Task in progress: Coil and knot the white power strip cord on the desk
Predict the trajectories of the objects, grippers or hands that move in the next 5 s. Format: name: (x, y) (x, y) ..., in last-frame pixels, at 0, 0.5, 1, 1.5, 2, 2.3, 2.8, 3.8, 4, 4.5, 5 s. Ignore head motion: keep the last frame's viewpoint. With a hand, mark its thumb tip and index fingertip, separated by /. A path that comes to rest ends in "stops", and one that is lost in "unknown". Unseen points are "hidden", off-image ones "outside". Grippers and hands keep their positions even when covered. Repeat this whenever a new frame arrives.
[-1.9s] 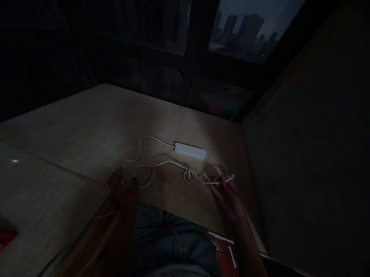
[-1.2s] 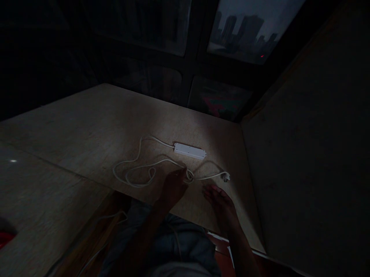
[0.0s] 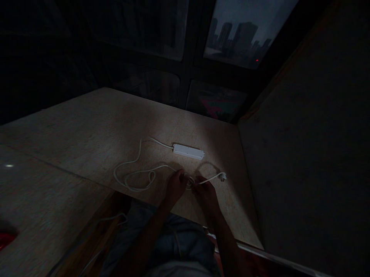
white power strip with cord: (169, 166) (169, 168) (162, 173) (188, 175) (187, 169) (186, 172) (187, 170) (188, 177) (189, 178) (190, 174) (177, 169)
left hand: (187, 176)/(185, 172) (188, 183)/(187, 175) (190, 182)/(191, 172) (189, 177)/(190, 176) (190, 181)/(187, 180) (192, 187)/(190, 186) (193, 181)/(193, 180) (186, 177)/(184, 187) (186, 180)/(185, 182) (194, 183)/(192, 188) (172, 181)/(175, 184)
right hand: (196, 183)/(197, 178) (191, 183)/(191, 179) (199, 182)/(197, 179) (202, 182)/(200, 175) (204, 178)/(201, 173) (196, 178)/(194, 179) (200, 182)/(194, 181) (203, 180)/(200, 182) (202, 180)/(198, 184) (200, 181)/(196, 182) (205, 180)/(202, 184)

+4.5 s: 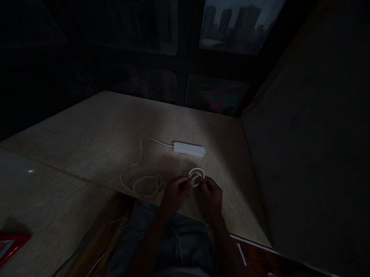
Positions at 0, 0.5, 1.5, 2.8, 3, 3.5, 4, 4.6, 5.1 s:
white power strip with cord: (190, 173) (176, 168) (184, 172) (179, 176) (173, 163) (173, 178) (171, 177) (168, 163) (167, 162)
left hand: (193, 182)/(193, 187) (170, 181)/(174, 184) (194, 187)/(196, 186) (168, 180)/(168, 182) (145, 175)/(147, 179) (123, 174)/(127, 179) (124, 173)/(127, 174) (150, 182)/(144, 171) (182, 185)/(186, 179)
right hand: (201, 179)/(197, 181) (207, 178)/(204, 182) (199, 187)/(196, 174) (245, 177)/(245, 177) (251, 178)/(249, 177) unknown

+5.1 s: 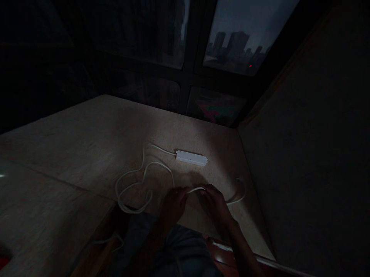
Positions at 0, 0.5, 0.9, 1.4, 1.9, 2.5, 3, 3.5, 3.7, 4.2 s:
left hand: (186, 194)/(189, 188) (177, 191)/(188, 189) (179, 209)/(174, 211) (181, 207)/(169, 215) (176, 188)/(176, 190) (174, 189)/(175, 190) stops
right hand: (201, 192)/(197, 185) (202, 204)/(197, 208) (194, 213)/(199, 222) (193, 207)/(193, 210) (200, 202)/(195, 195) (199, 200)/(195, 195) (197, 199)/(195, 194) (197, 198)/(197, 195) stops

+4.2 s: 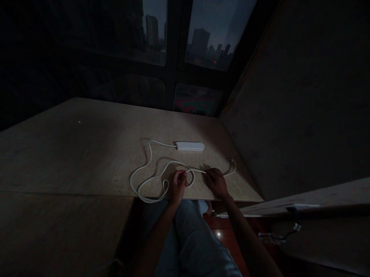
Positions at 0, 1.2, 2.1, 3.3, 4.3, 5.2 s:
right hand: (206, 175)/(204, 173) (219, 172)/(217, 168) (229, 170)/(227, 167) unknown

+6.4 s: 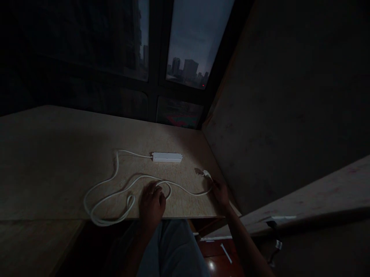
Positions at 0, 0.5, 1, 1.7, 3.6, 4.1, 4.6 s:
white power strip with cord: (148, 176) (150, 178) (153, 178) (152, 180) (150, 182) (151, 184) (158, 182)
left hand: (162, 194)/(164, 190) (163, 195)/(166, 191) (165, 198)/(170, 193) (165, 198)/(165, 188) (145, 158)/(135, 157) (128, 154)/(124, 154) (160, 177)/(157, 168)

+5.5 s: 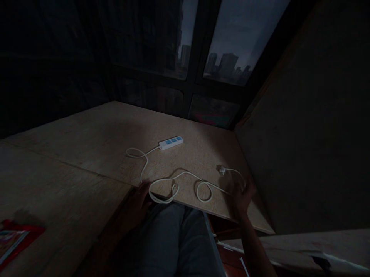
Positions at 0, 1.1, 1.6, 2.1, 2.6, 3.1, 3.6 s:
white power strip with cord: (182, 173) (172, 159) (175, 159) (176, 172) (186, 169) (190, 165) (187, 161)
left hand: (149, 201)/(152, 184) (129, 163)/(129, 164) (118, 161)/(119, 160) (130, 161)/(129, 161) (175, 168)/(175, 161) (217, 177)/(220, 169) (214, 178)/(210, 169)

